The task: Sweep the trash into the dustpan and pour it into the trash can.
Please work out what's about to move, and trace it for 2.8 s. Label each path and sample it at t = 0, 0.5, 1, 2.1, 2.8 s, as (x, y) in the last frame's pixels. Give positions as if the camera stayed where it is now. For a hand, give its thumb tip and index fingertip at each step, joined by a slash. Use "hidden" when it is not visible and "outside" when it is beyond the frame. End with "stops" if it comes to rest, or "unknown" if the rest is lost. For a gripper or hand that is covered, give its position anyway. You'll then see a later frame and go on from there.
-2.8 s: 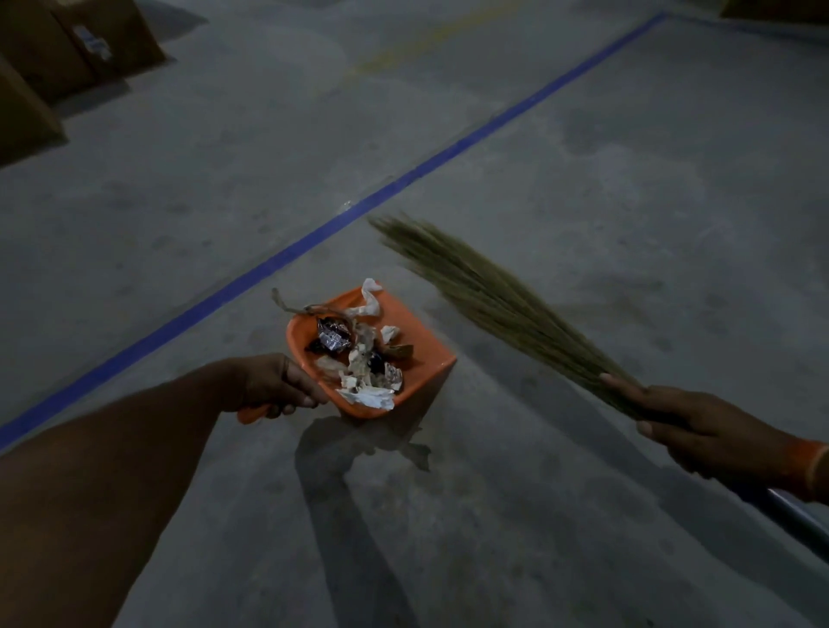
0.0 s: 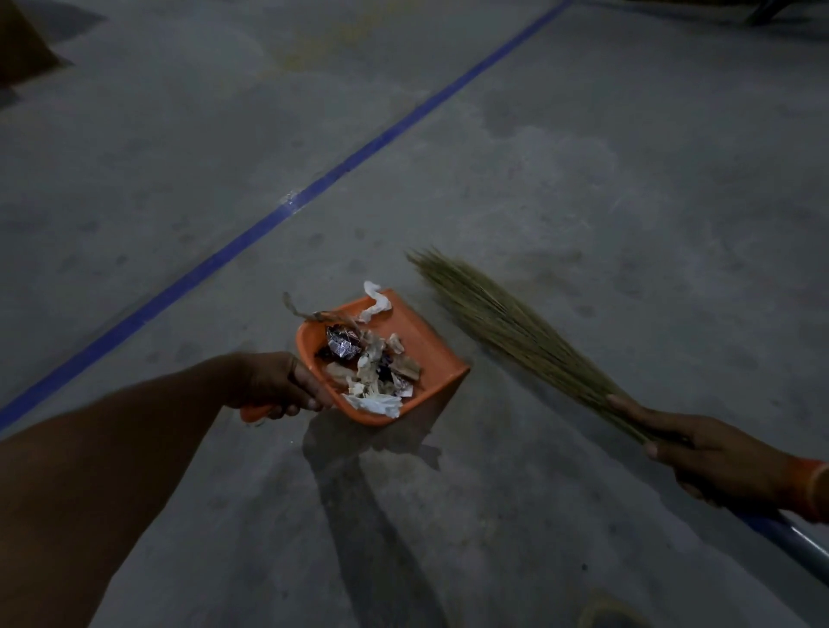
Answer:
orange plastic dustpan: (378, 357) (381, 350) (447, 287) outside hidden
small twisted white tissue: (376, 302) (385, 295) (454, 232) outside hidden
long white paper strip: (376, 405) (387, 396) (465, 332) outside hidden
silver foil wrapper: (341, 344) (353, 335) (424, 273) outside outside
left hand: (307, 408)/(325, 407) (320, 399)/(336, 398) (398, 337)/(415, 335) outside outside

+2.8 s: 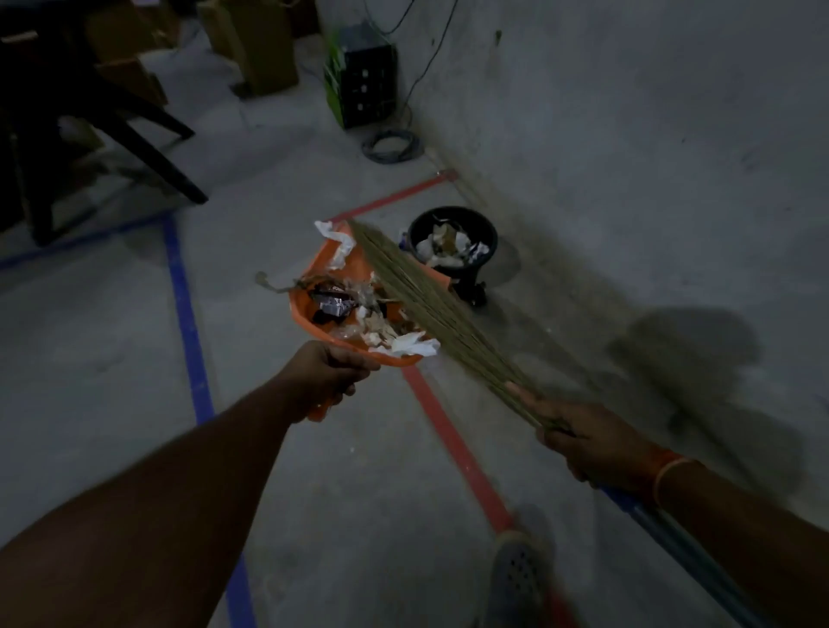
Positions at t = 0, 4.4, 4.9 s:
orange plastic dustpan: (360, 300) (436, 191) (469, 190)
grass broom with blue handle: (512, 386) (572, 292) (627, 386)
long white paper strip: (411, 346) (456, 271) (456, 271)
left hand: (357, 375)/(372, 373) (445, 241)/(453, 242) (476, 252)/(482, 249)
right hand: (538, 424)/(507, 378) (583, 317)/(572, 284) (633, 416)/(631, 386)

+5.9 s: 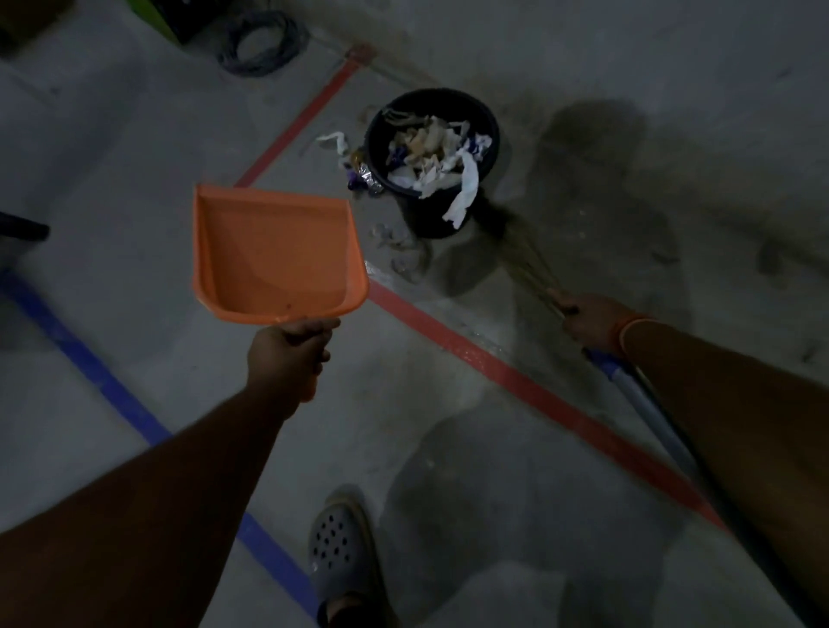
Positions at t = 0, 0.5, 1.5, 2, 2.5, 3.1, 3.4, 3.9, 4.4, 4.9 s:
orange plastic dustpan: (278, 255) (275, 254) (226, 283) (132, 212) (205, 186) (184, 202) (168, 241) (194, 344) (253, 355) (257, 372)
grass broom with blue handle: (557, 300) (524, 360) (476, 345) (361, 240) (336, 149) (353, 229) (359, 300) (459, 322) (456, 365) (485, 365)
small twisted white tissue: (335, 142) (335, 142) (335, 142) (335, 142) (335, 142) (320, 176) (316, 203) (308, 253) stops
silver foil wrapper: (368, 179) (368, 179) (368, 179) (368, 179) (368, 179) (368, 179) (368, 179) (368, 179) (376, 266) (364, 277)
purple wrapper: (354, 180) (354, 180) (354, 180) (354, 180) (354, 180) (349, 262) (347, 310) (354, 312) stops
dark brown wrapper: (444, 263) (444, 263) (444, 263) (444, 263) (444, 263) (444, 263) (444, 263) (444, 263) (418, 265) hidden
crumpled brown tape strip: hidden (364, 138) (364, 138) (364, 138) (350, 153) (328, 177) (322, 213) (310, 294) (345, 303) (334, 309)
left hand: (327, 334)/(334, 324) (324, 330)/(333, 320) (281, 351)/(290, 338) (179, 292)/(188, 280) (223, 254)/(232, 247) (211, 271)/(220, 263) (197, 318)/(208, 308) (231, 409)/(240, 399) (277, 415)/(285, 407) (272, 433)/(283, 427)
right hand: (564, 328)/(550, 295) (533, 385)/(515, 344) (489, 372)/(472, 336) (363, 264)/(349, 224) (341, 167)/(331, 148) (357, 245)/(347, 241) (368, 318)/(349, 292) (466, 345)/(452, 304) (465, 384)/(439, 354) (513, 383)/(484, 363)

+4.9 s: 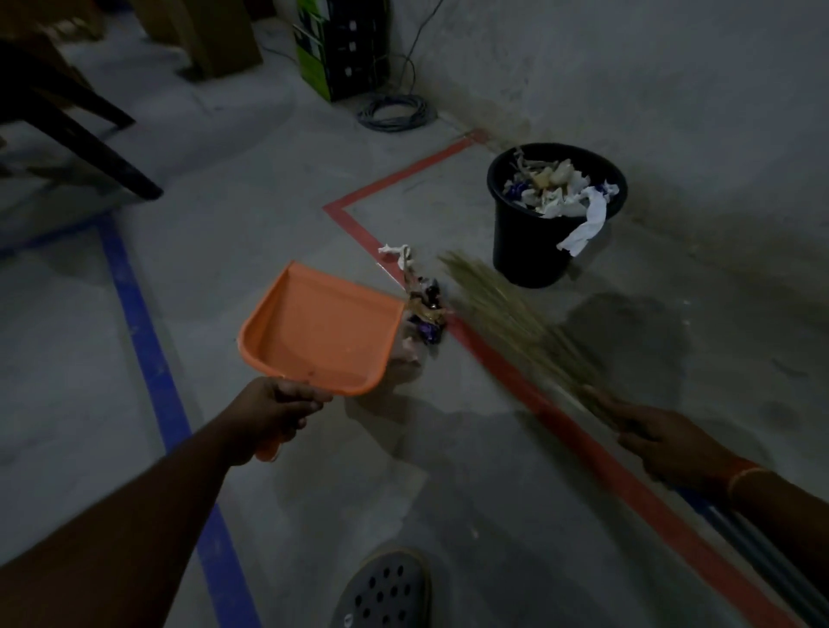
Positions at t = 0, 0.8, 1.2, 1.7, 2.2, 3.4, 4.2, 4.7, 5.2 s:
orange plastic dustpan: (324, 330) (316, 451) (337, 415) (345, 403) (334, 386) (309, 369) (269, 374) (256, 382) (272, 378)
grass broom with blue handle: (596, 399) (547, 385) (529, 383) (534, 371) (490, 412) (490, 401) (483, 414) (463, 345) (441, 308)
silver foil wrapper: (443, 299) (424, 298) (377, 317) (380, 316) (351, 328) (330, 307) (293, 338) (296, 336) (311, 338)
purple wrapper: (426, 329) (426, 329) (403, 353) (402, 351) (337, 387) (319, 376) (281, 387) (266, 393) (276, 387)
dark brown wrapper: hidden hidden (421, 341) (422, 324) (377, 373) (363, 359) (322, 356) (311, 360) (323, 364)
crumpled brown tape strip: (420, 300) (420, 300) (370, 328) (375, 330) (342, 358) (323, 343) (274, 352) (260, 359) (277, 359)
left hand: (311, 409)/(327, 405) (253, 526)/(268, 522) (291, 483)/(307, 481) (303, 468)/(318, 467) (311, 446)/(326, 440) (300, 432)/(313, 428) (278, 440)/(287, 435) (261, 448)/(270, 445) (252, 444)/(264, 441)
right hand: (629, 433)/(599, 392) (565, 411)/(546, 387) (565, 418)/(530, 394) (552, 390)/(531, 375) (516, 438)/(491, 409) (516, 430)/(487, 396) (501, 440)/(477, 412) (474, 366)/(450, 336) (451, 318)/(429, 301)

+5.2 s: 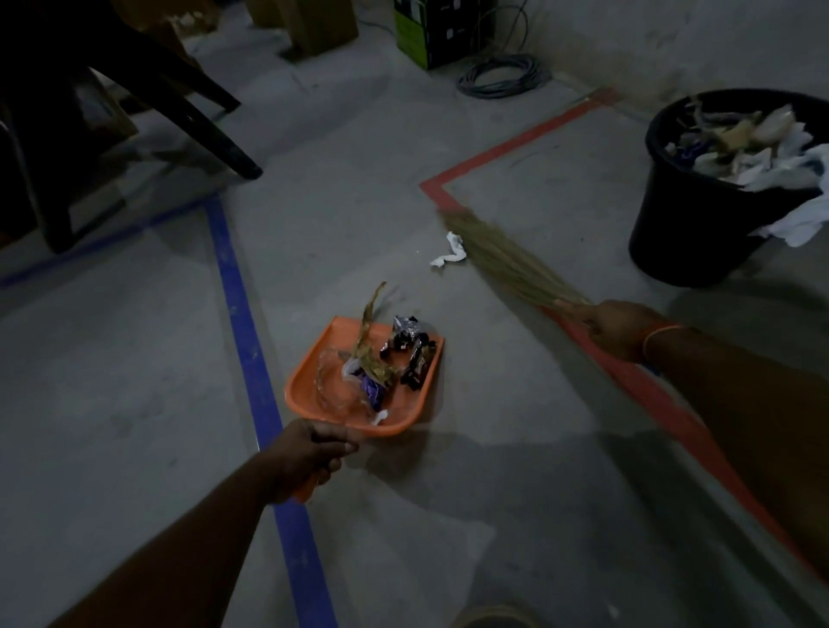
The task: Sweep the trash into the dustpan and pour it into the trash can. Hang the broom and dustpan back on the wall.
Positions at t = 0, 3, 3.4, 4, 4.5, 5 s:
orange plastic dustpan: (367, 378) hidden hidden outside hidden hidden
grass broom with blue handle: (570, 308) outside hidden outside hidden hidden

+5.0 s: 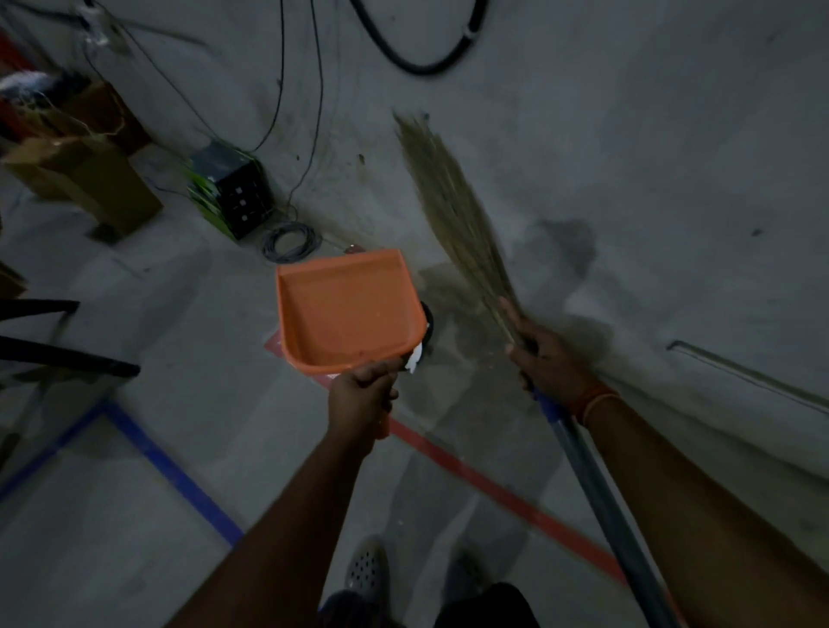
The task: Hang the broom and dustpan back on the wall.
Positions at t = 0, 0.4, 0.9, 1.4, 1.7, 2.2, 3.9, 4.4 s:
orange plastic dustpan: (350, 313) (419, 323) (658, 552) hidden hidden hidden hidden hidden
grass broom with blue handle: (514, 324) (669, 365) outside hidden hidden hidden hidden hidden
left hand: (391, 374)/(399, 364) (453, 425)/(465, 415) outside unknown
right hand: (512, 342)/(504, 295) (656, 387)/(661, 328) outside unknown

